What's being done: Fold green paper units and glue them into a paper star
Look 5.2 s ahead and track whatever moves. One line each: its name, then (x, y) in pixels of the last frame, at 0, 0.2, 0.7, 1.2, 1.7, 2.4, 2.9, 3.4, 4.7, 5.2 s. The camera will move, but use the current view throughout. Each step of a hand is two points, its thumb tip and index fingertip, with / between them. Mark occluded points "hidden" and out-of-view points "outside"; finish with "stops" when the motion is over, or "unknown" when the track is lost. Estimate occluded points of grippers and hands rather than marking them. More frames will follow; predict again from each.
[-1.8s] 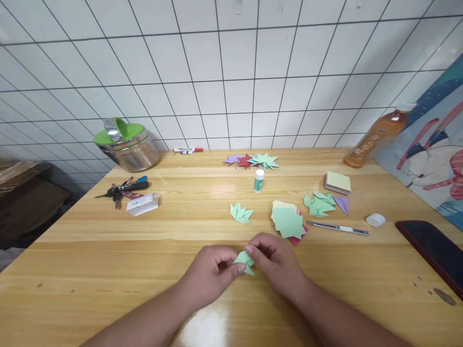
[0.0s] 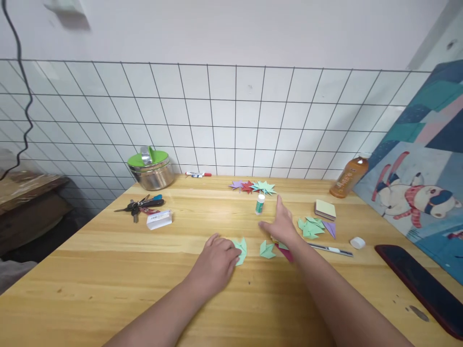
green paper star, partly assembled: (240, 251) (241, 251) (248, 259) stops
green and white glue stick: (260, 203) (261, 203) (269, 243) (264, 249) (260, 247) (267, 247) (261, 251) (262, 244) (267, 220) (268, 220)
left hand: (236, 257)/(244, 255) (237, 262)/(242, 256) (246, 275)/(250, 269) (245, 269)/(253, 263) (237, 276)/(254, 262) (239, 275)/(254, 263) (238, 275)/(254, 262) (239, 273)/(254, 263) (236, 274)/(253, 264) (243, 271)/(253, 264)
right hand: (262, 221)/(280, 197) (256, 215)/(262, 202) (273, 241)/(268, 236) (259, 247)/(263, 250) (253, 247)/(258, 249) (264, 242)/(266, 245) (254, 251)/(259, 252) (254, 243)/(259, 244) (266, 226)/(268, 220) (276, 253)/(281, 256)

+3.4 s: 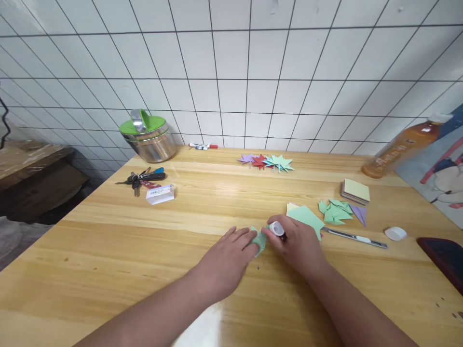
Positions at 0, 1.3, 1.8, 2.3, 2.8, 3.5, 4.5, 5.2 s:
folded green paper unit: (279, 236) (279, 236) (280, 232) (282, 228) (273, 237) (268, 240) stops
green and white glue stick: (275, 229) (281, 201) stops
left hand: (245, 257)/(263, 247) (242, 256)/(262, 247) (250, 256)/(262, 249) (249, 256)/(262, 248) (250, 260)/(264, 253) (254, 260)/(265, 254) (254, 261)/(267, 247) (260, 265)/(269, 246)
right hand: (265, 228)/(270, 227) (279, 208)/(281, 200) (289, 239)/(294, 242) (289, 238)/(294, 240) (286, 242)/(279, 239) (282, 240)/(275, 244) stops

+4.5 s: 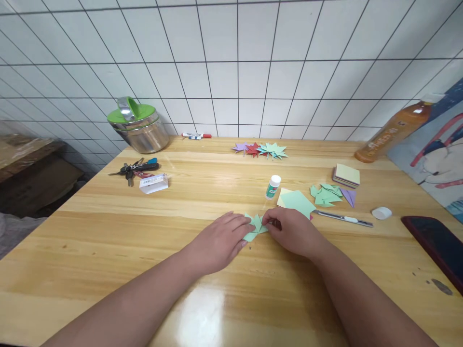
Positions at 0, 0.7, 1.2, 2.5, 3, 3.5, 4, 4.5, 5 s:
green paper star, partly assembled: (251, 229) (253, 228) (253, 229) (253, 230) (253, 231) (253, 213) (234, 198) stops
folded green paper unit: hidden hidden hidden hidden hidden hidden (322, 200) (320, 196) (248, 230)
left hand: (245, 242)/(258, 229) (251, 246)/(260, 229) (250, 244)/(262, 229) (249, 246)/(263, 229) (253, 254)/(262, 227) (238, 227)/(254, 218) (223, 209)/(232, 196) (235, 218)/(245, 214) (247, 228)/(248, 228)
right hand: (274, 226)/(266, 227) (274, 225)/(265, 227) (264, 222)/(264, 215) (264, 217)/(267, 211) (260, 229)/(264, 214) (273, 205)/(273, 202) (328, 207)/(325, 200) (327, 203)/(324, 205) (258, 231)/(255, 238)

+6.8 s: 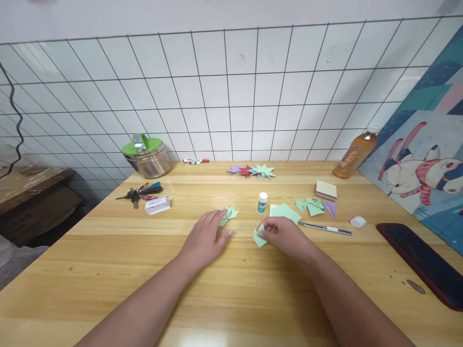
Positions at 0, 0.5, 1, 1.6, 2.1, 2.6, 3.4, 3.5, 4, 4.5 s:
green paper star, partly assembled: (229, 216) (234, 226) (242, 242) stops
green and white glue stick: (262, 202) (262, 202) (265, 203) (279, 207) (257, 226) (253, 227) (257, 226) (253, 227) (256, 222) (252, 231)
folded green paper unit: (260, 236) (269, 231) stops
left hand: (232, 231)/(231, 212) (235, 240)/(238, 227) (240, 246)/(247, 243) (237, 244)/(244, 236) (244, 273)/(246, 243) (246, 276)/(248, 244) (245, 277)/(247, 246) (245, 276)/(247, 245) (243, 274)/(245, 245) (241, 272)/(245, 243)
right hand: (258, 233)/(262, 237) (275, 210)/(278, 196) (263, 209)/(264, 204) (279, 205)/(276, 201) (250, 222)/(254, 228) (246, 224)/(253, 230) (252, 220)/(256, 227) (248, 225)/(252, 231) (250, 217)/(253, 220) (245, 228)/(250, 233)

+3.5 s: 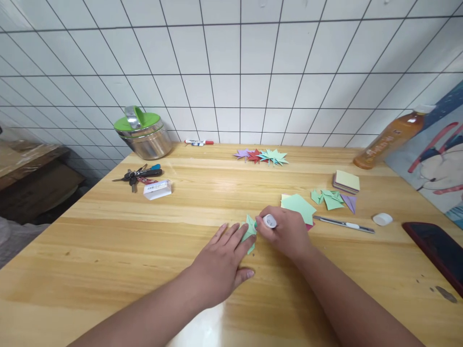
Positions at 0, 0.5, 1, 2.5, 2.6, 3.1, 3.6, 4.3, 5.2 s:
green paper star, partly assembled: (250, 234) (251, 234) (249, 235) (251, 235) (252, 234) (250, 235) (252, 235) (253, 245) (255, 246)
green and white glue stick: (266, 222) (269, 216) (265, 225) (313, 187) stops
folded green paper unit: (282, 225) (282, 225) (282, 225) (282, 225) (282, 225) (281, 224) (273, 229) (266, 237) (264, 234)
left hand: (254, 272)/(257, 238) (251, 269)/(254, 238) (250, 267)/(254, 236) (250, 264)/(253, 239) (251, 264)/(254, 240) (251, 265)/(254, 239) (252, 266)/(255, 239) (255, 265)/(259, 250) (259, 270)/(267, 243)
right hand: (259, 218)/(263, 224) (262, 209)/(264, 212) (255, 221)/(261, 226) (308, 194)/(311, 190) (308, 195)/(312, 188) (290, 225)/(288, 221) (284, 225)/(278, 221) (275, 238)/(275, 241) (276, 232)/(277, 238)

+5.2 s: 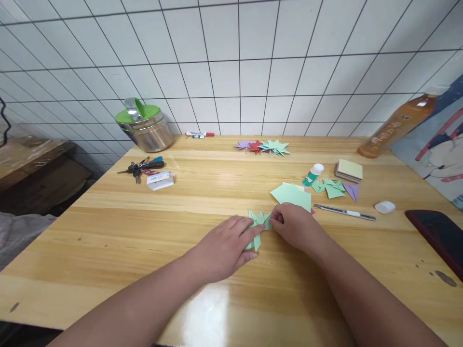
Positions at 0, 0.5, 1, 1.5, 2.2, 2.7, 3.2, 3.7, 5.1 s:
green paper star, partly assembled: (254, 232) (254, 232) (254, 231) (254, 231) (255, 230) (255, 229) (253, 231) (252, 225) (253, 216)
left hand: (258, 254)/(266, 229) (259, 255)/(265, 230) (259, 255)/(264, 230) (259, 258)/(264, 231) (260, 255)/(264, 231) (258, 253)/(266, 233) (249, 235)/(249, 222) (243, 224)/(240, 222) (249, 237)/(254, 228)
right hand: (275, 219)/(276, 225) (274, 219)/(276, 225) (264, 216)/(265, 220) (263, 216)/(264, 221) (261, 214)/(269, 211) (260, 212)/(269, 214) (266, 217)/(259, 212) (266, 219)/(258, 216) (330, 194)/(326, 189)

